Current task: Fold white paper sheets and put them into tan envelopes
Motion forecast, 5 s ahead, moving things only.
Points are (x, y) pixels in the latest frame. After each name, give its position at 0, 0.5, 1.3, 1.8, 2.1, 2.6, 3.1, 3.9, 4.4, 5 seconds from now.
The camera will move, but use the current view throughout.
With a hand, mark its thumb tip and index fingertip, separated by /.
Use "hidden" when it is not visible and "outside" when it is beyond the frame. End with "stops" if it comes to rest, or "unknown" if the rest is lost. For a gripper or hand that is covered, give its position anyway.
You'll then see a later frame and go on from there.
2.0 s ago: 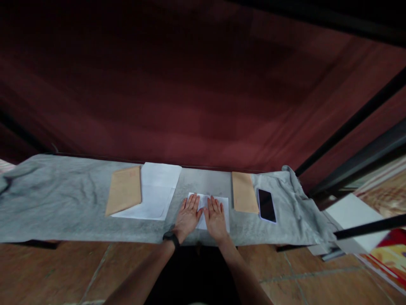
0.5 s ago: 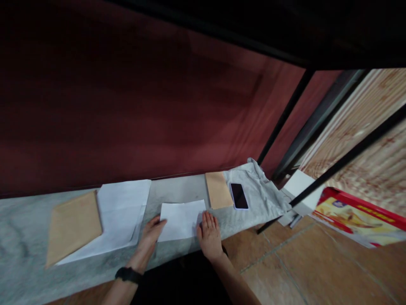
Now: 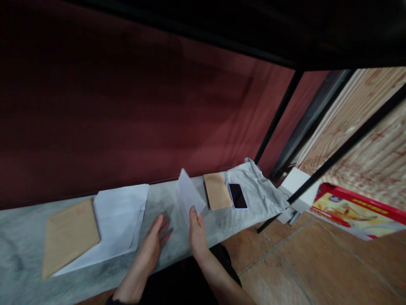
folded white paper sheet: (190, 197) (180, 221) stops
right hand: (193, 213)/(187, 202) (205, 222)/(204, 211) (182, 219)/(181, 209) (186, 217)/(191, 204) (186, 217)/(192, 204) (187, 217)/(192, 205) (198, 230)/(202, 215) (197, 243)/(198, 226) (196, 243)/(199, 226) (183, 217)/(181, 209)

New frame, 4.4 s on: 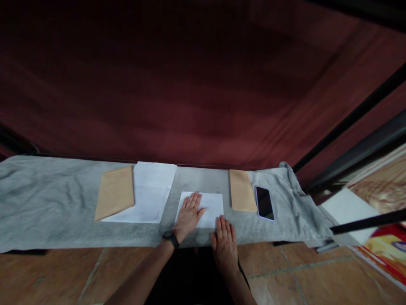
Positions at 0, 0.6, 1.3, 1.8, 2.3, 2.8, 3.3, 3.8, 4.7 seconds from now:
left hand: (204, 210)/(202, 196) (199, 209)/(199, 197) (201, 210)/(199, 197) (202, 217)/(204, 205) (202, 244)/(207, 224) (198, 250)/(204, 229) (197, 250)/(202, 230) (197, 249)/(205, 229) (200, 227)/(202, 212)
right hand: (213, 236)/(218, 220) (203, 206)/(202, 197) (213, 211)/(220, 199) (207, 227)/(209, 213) (208, 229)/(209, 214) (207, 229)/(209, 214) (202, 222)/(200, 211) (202, 206)/(202, 197) (201, 232)/(199, 219)

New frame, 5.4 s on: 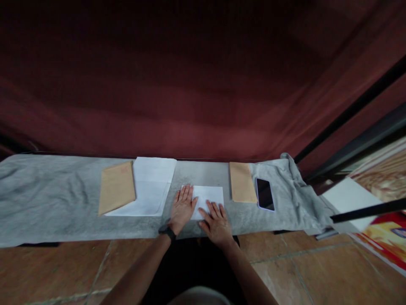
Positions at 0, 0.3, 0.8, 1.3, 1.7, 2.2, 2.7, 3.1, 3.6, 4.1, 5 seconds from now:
left hand: (196, 200)/(193, 186) (190, 204)/(184, 191) (191, 204)/(184, 192) (191, 204)/(184, 192) (190, 205)/(184, 192) (190, 205)/(184, 192) (210, 206)/(207, 193) (199, 201)/(196, 189) (196, 203)/(195, 191) (197, 203)/(195, 191) (197, 204)/(197, 192)
right hand: (202, 223)/(199, 210) (202, 220)/(201, 208) (199, 198)/(203, 188) (213, 201)/(221, 191) (199, 210)/(205, 197) (212, 215)/(219, 202) (213, 215)/(220, 203) (213, 215)/(220, 202) (203, 199)/(206, 189) (209, 198)/(214, 188) (217, 218)/(221, 204)

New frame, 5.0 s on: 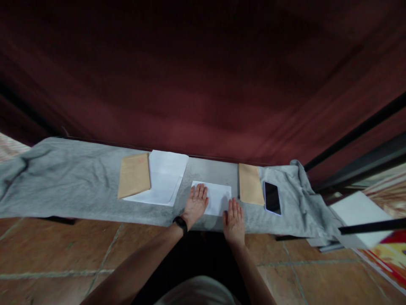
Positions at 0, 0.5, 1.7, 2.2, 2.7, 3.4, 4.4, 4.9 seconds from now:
left hand: (206, 199)/(207, 188) (207, 202)/(210, 192) (214, 197)/(212, 186) (210, 192)/(206, 182) (210, 203)/(208, 191) (209, 204)/(208, 192) (210, 209)/(212, 196) (200, 214)/(198, 200)
right hand: (225, 214)/(230, 201) (216, 218)/(217, 206) (217, 217)/(220, 205) (217, 218)/(220, 205) (218, 213)/(219, 203) (214, 196)/(216, 186) (213, 217)/(214, 204) (221, 224)/(223, 210)

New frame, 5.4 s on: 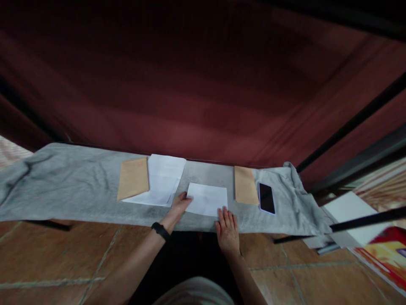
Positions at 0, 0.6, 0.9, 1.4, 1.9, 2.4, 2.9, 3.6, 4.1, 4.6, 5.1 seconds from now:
folded white paper sheet: (207, 200) (199, 202) (194, 206) (198, 209) (201, 198) stops
right hand: (218, 224)/(220, 211) (210, 219)/(206, 206) (214, 218)/(205, 208) (219, 220)/(209, 212) (215, 208)/(214, 203) (216, 206)/(217, 198) (209, 211)/(206, 201) (204, 213)/(203, 203) (142, 252)/(140, 234) outside/(97, 281) (198, 212)/(194, 202)

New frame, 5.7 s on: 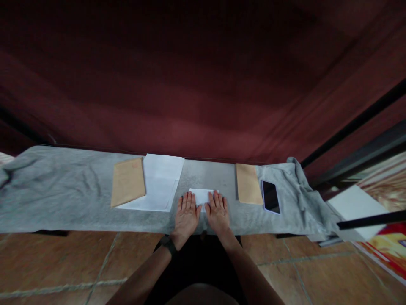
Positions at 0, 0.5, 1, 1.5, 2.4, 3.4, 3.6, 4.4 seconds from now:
left hand: (199, 207)/(195, 194) (202, 201)/(198, 190) (204, 203)/(196, 189) (204, 204)/(196, 190) (212, 216)/(213, 203) (207, 209)/(206, 195) (201, 203)/(200, 190) (195, 196)/(197, 188)
right hand: (208, 206)/(210, 195) (209, 205)/(210, 194) (211, 202)/(214, 191) (208, 204)/(209, 193) (215, 209)/(216, 198) (214, 209)/(217, 197) (214, 209)/(217, 197) (212, 195)/(208, 188)

